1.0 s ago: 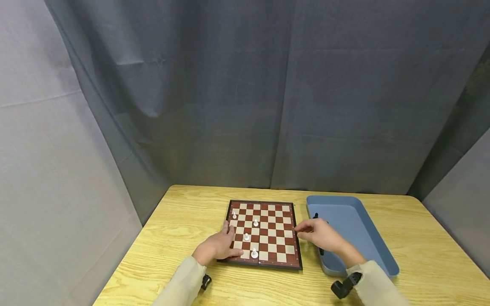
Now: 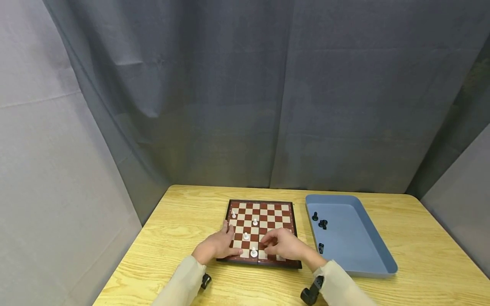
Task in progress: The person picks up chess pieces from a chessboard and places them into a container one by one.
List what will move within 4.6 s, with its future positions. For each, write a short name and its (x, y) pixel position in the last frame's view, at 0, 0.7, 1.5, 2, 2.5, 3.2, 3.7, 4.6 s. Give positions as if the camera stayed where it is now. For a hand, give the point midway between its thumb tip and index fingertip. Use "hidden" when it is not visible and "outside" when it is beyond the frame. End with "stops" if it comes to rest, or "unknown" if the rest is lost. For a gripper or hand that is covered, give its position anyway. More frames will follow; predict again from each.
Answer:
white chess piece: (254, 252) (254, 252) (253, 252) (254, 251) (254, 250) (263, 243) (274, 235) (308, 226)
right hand: (269, 244) (262, 247) (258, 250) (257, 251) (259, 250) (267, 242) (278, 235) (310, 226)

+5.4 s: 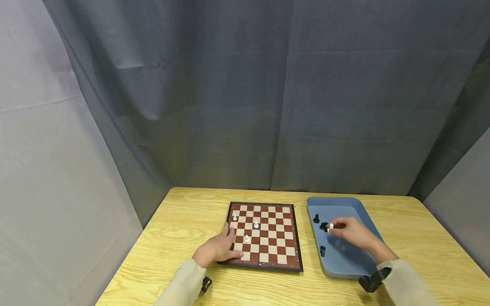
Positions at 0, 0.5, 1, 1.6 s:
white chess piece: (331, 228) (336, 230) (319, 240) (319, 240)
right hand: (332, 229) (338, 230) (333, 226) (306, 223)

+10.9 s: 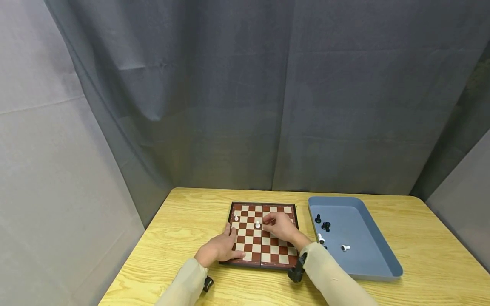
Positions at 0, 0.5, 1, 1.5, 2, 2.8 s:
white chess piece: (257, 225) (258, 224) (257, 224) (259, 224) (267, 222) (292, 218)
right hand: (269, 222) (264, 221) (262, 223) (264, 223) (271, 220) (294, 216)

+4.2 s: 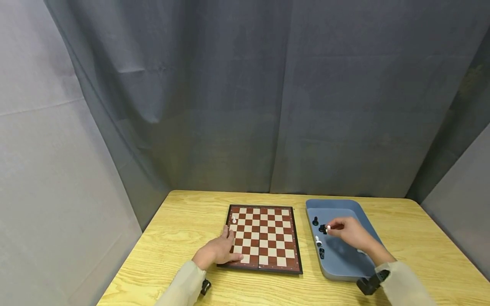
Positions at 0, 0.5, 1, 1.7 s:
right hand: (330, 228) (334, 232) (333, 230) (317, 221)

